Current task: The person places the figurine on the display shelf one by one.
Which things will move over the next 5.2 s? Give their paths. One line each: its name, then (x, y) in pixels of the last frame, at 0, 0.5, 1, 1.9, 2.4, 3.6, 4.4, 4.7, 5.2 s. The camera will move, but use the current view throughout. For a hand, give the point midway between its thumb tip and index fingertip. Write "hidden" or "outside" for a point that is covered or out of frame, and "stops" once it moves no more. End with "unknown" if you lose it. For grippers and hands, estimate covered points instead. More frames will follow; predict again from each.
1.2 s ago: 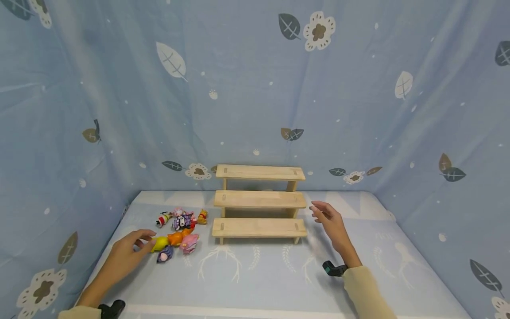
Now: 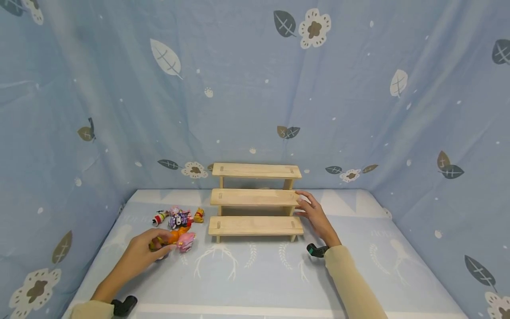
pink figurine: (186, 242) (186, 242) (186, 241) (187, 238) (186, 227) (206, 195) (235, 187) (247, 183) (266, 174)
left hand: (170, 243) (183, 242) (185, 242) (187, 238) (186, 226) (206, 195) (235, 186) (248, 181) (268, 174)

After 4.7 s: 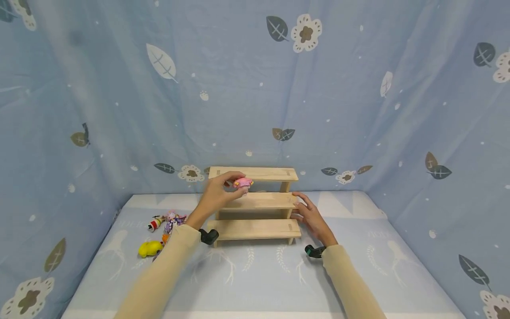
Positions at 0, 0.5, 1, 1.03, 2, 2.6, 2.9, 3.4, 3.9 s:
pink figurine: (243, 184) (262, 176) (276, 170) (277, 170) (285, 167) stops
left hand: (243, 183) (264, 176) (277, 169) (278, 169) (285, 165) (286, 165) (282, 164) (263, 167) (236, 178)

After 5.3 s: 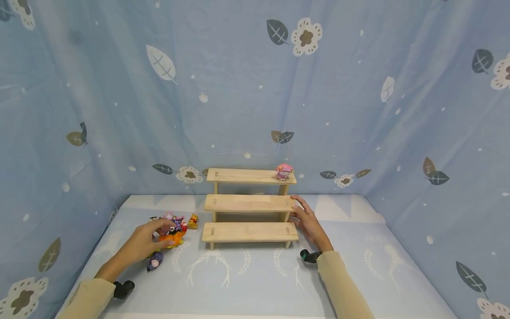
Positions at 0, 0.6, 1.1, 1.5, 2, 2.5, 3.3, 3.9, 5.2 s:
orange spiky-headed figurine: (172, 239) (172, 239) (177, 237) (178, 238) (173, 236) (176, 234) (173, 224) (173, 217) (188, 205)
left hand: (171, 233) (168, 244) (175, 241) (177, 243) (175, 239) (174, 235) (171, 223) (171, 216) (190, 201)

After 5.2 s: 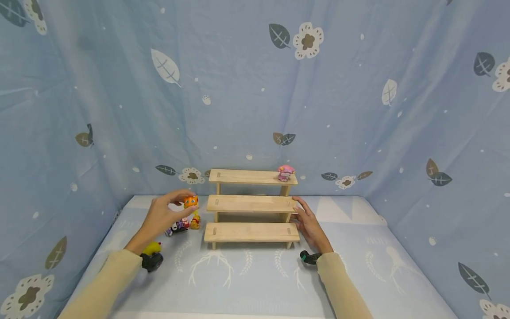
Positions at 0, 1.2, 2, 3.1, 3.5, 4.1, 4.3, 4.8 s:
orange spiky-headed figurine: (191, 205) (226, 180) (255, 172) (262, 172) stops
left hand: (193, 201) (228, 178) (258, 168) (266, 170) (265, 171) (248, 174) (239, 179) (220, 194)

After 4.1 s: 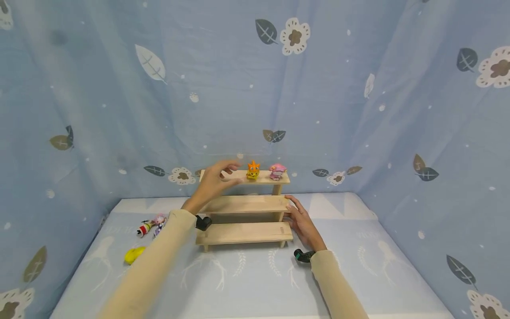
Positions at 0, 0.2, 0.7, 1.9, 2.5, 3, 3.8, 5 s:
yellow figurine: (134, 255) (134, 255) (134, 255) (134, 255) (139, 255) (139, 253) (134, 251) (140, 230)
left hand: (238, 173) (229, 178) (210, 194) (150, 246) (143, 253) (141, 257) (137, 252) (140, 228)

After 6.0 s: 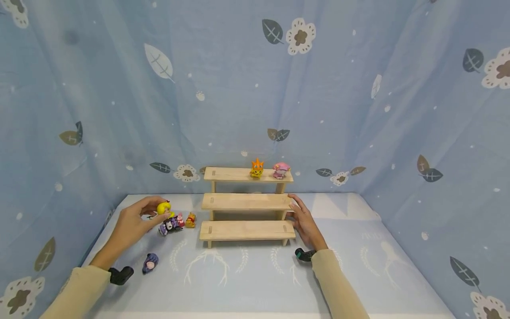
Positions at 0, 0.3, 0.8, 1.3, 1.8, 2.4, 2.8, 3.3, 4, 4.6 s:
yellow figurine: (165, 210) (166, 208) (172, 205) (181, 197) (190, 190) (205, 180) (217, 175) (227, 171) stops
left hand: (164, 209) (165, 205) (172, 201) (180, 195) (189, 188) (204, 178) (217, 172) (227, 169) (227, 168) (220, 169)

